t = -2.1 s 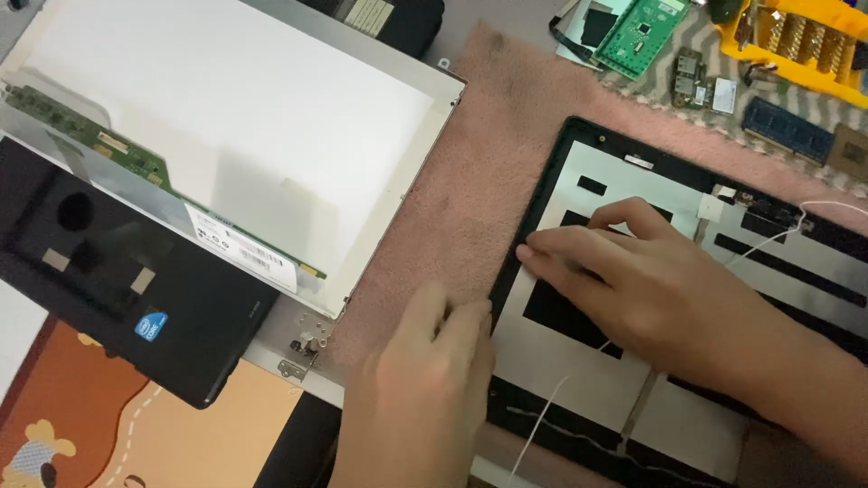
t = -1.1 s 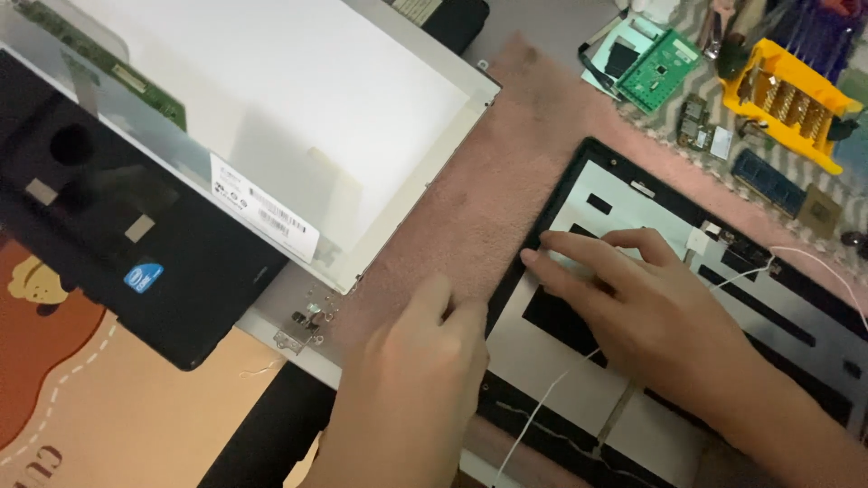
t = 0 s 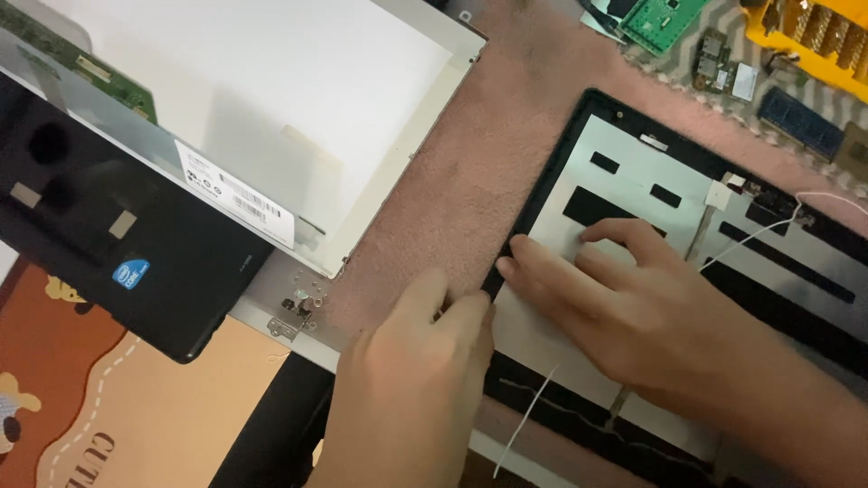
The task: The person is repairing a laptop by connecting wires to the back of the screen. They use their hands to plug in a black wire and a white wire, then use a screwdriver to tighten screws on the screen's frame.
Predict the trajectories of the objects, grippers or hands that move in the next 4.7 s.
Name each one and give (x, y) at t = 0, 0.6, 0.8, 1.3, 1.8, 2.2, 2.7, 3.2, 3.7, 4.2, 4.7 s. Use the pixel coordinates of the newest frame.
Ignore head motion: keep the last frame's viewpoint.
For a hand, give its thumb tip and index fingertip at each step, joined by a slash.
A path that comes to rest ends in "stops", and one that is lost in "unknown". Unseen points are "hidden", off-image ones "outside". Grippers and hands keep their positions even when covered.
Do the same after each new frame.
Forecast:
thin black wire: hidden hidden hidden hidden hidden hidden (474, 447) (472, 464) (468, 463) (463, 465) (460, 481)
left hand: (466, 322)/(456, 351) (492, 325)/(479, 348) (471, 342)/(454, 364) (498, 311)/(478, 354) (510, 334)/(516, 324) (501, 328)/(507, 327) (472, 332)/(466, 348) (468, 341)/(483, 325) (465, 331)/(468, 339) (457, 342)/(471, 336) (462, 352)/(472, 341)
right hand: (575, 296)/(507, 260) (571, 319)/(511, 274) (589, 300)/(508, 280) (580, 312)/(508, 279) (607, 295)/(512, 285) (614, 292)/(511, 287) (611, 320)/(514, 285) (605, 323)/(509, 300) (610, 323)/(507, 307) (611, 329)/(511, 308) (589, 322)/(504, 318)

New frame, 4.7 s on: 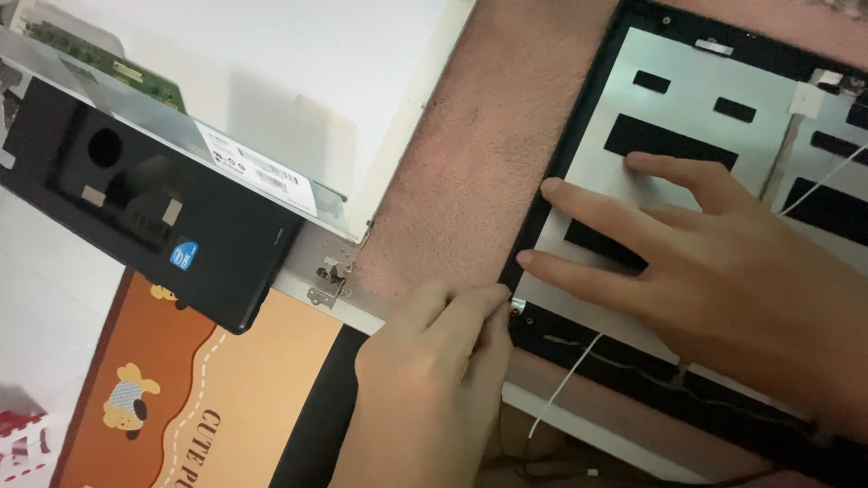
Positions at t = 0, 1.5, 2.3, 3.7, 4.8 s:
thin black wire: (500, 436) (510, 479) (503, 485) (504, 446) (537, 372)
left hand: (495, 307)/(504, 294) (497, 385)/(490, 330) (497, 381)/(507, 319) (501, 370)/(518, 380) (539, 337)/(533, 345)
right hand: (642, 267)/(539, 268) (612, 304)/(510, 279) (660, 292)/(514, 299) (641, 296)/(511, 285) (627, 315)/(518, 287)

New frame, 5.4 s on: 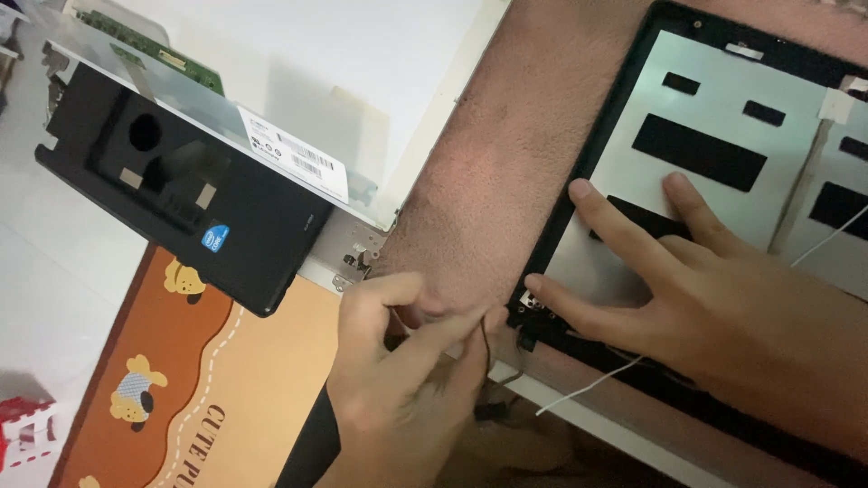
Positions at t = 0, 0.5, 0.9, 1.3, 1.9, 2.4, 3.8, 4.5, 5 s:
thin black wire: (487, 352) (491, 376) (490, 380) (486, 380) (522, 387) (558, 409) (594, 396) (593, 381) (582, 365)
thin white wire: (835, 232) (835, 232) (835, 232) (835, 232) (835, 232) (835, 232) (770, 149) (748, 137) (715, 134)
left hand: (483, 304)/(481, 302) (490, 325)/(492, 325) (495, 332)/(495, 334) (503, 329)/(506, 325) (538, 323)/(526, 325) (535, 357)/(525, 323) (475, 366)/(490, 329) (479, 345)/(503, 330) (508, 310)/(486, 281)
right hand: (673, 306)/(540, 284) (660, 287)/(533, 287) (692, 286)/(541, 290) (697, 291)/(540, 293) (574, 406)/(587, 335) (582, 335)/(569, 313) (613, 318)/(556, 311) (591, 302)/(550, 266) (573, 278)/(551, 252)

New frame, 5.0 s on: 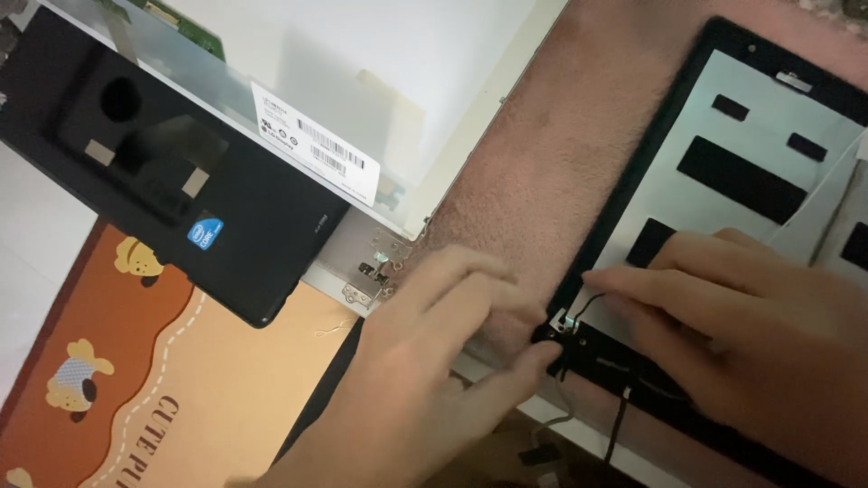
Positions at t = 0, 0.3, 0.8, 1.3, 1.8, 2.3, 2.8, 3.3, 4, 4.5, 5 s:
thin black wire: (623, 404) (633, 408) (631, 430) (620, 431) (611, 435) (614, 441) (606, 448) (602, 451) (613, 433) (611, 447) (604, 437)
thin white wire: (822, 179) (808, 163) (794, 176) (780, 182) (783, 198) (789, 205) (781, 218) (765, 222) (789, 188) (809, 205) (823, 202)
left hand: (552, 343)/(533, 312) (556, 341)/(557, 277) (519, 327)/(513, 319) (517, 365)/(545, 351) (500, 376)/(546, 342) (486, 355)/(520, 329) (428, 314)/(514, 343) (474, 354)/(474, 374) (482, 341)/(551, 338) (542, 455)/(573, 345) (562, 409)/(570, 344)
right hand: (613, 308)/(591, 279) (622, 316)/(615, 306) (581, 344)/(602, 338) (576, 341)/(603, 338) (593, 324)/(597, 340) (595, 326)/(599, 345) (572, 365)/(590, 368) (577, 380)/(582, 355) (607, 317)/(607, 324) (621, 357)/(606, 340) (626, 369)/(593, 345)

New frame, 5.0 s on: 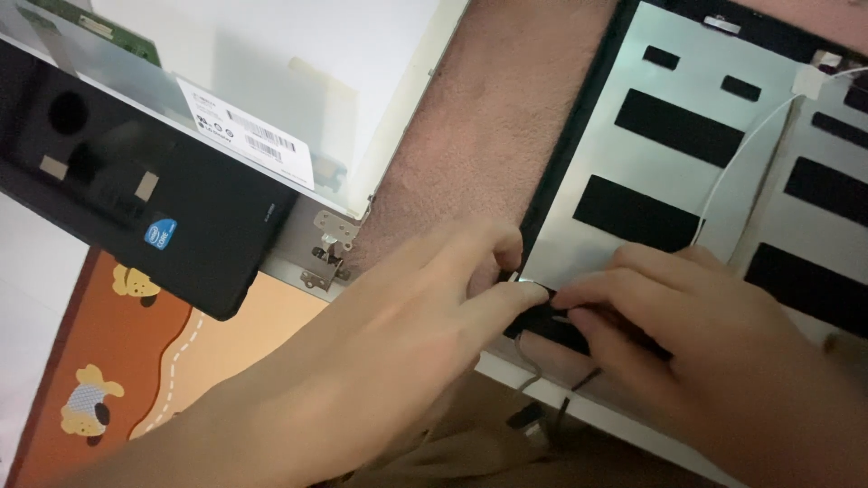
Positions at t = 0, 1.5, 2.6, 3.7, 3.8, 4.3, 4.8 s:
thin black wire: (570, 393) (584, 395) (578, 393) (575, 393) (575, 393) (575, 393) (547, 407)
thin white wire: (749, 138) (744, 124) (736, 124) (858, 123) stops
left hand: (516, 366)/(522, 304) (441, 339)/(533, 313) (471, 349)/(548, 307) (500, 337)/(557, 318) (506, 346)/(575, 315) (554, 407)/(534, 391) (609, 416)/(606, 417)
right hand: (590, 327)/(559, 308) (591, 312)/(585, 319) (592, 303)/(600, 316) (728, 382)/(724, 296) (836, 352)/(813, 290) outside outside

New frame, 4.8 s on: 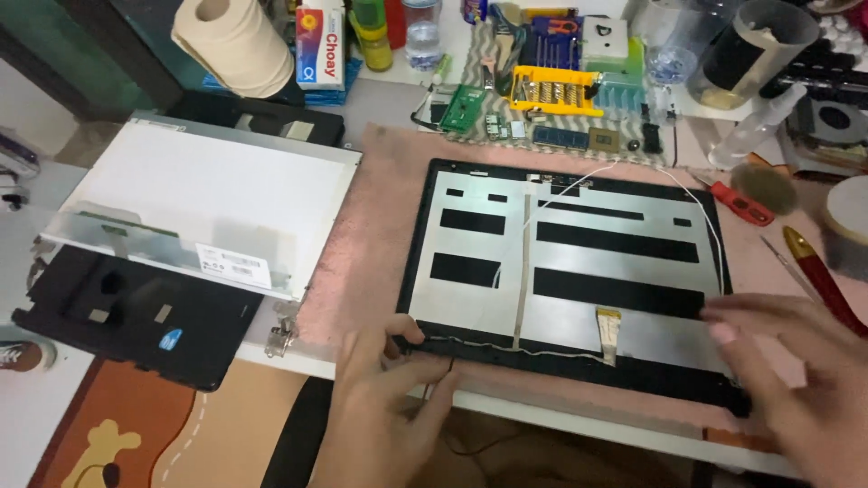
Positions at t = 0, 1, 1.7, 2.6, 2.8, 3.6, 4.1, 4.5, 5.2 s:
thin black wire: (429, 390) (451, 386) (549, 421) (272, 464) (321, 411) (444, 371) (425, 367) (411, 394) (371, 254)
thin white wire: (559, 194) (559, 194) (559, 194) (559, 194) (559, 194) (593, 207) (580, 205) (596, 203) (597, 206)
left hand: (455, 374)/(455, 376) (435, 352)/(442, 361) (436, 411)/(433, 393) (281, 486)/(317, 469) (256, 478)/(277, 480) (422, 387)/(424, 371) (424, 384)/(423, 356) (397, 426)/(412, 397) (343, 324)/(359, 237)
right hand: (709, 331)/(698, 313) (541, 477)/(538, 430) (681, 391)/(685, 354) (483, 368)/(459, 314) (474, 359)/(446, 319) (523, 360)/(512, 350) (487, 358)/(473, 333) (514, 356)/(496, 344) (509, 337)/(492, 308)

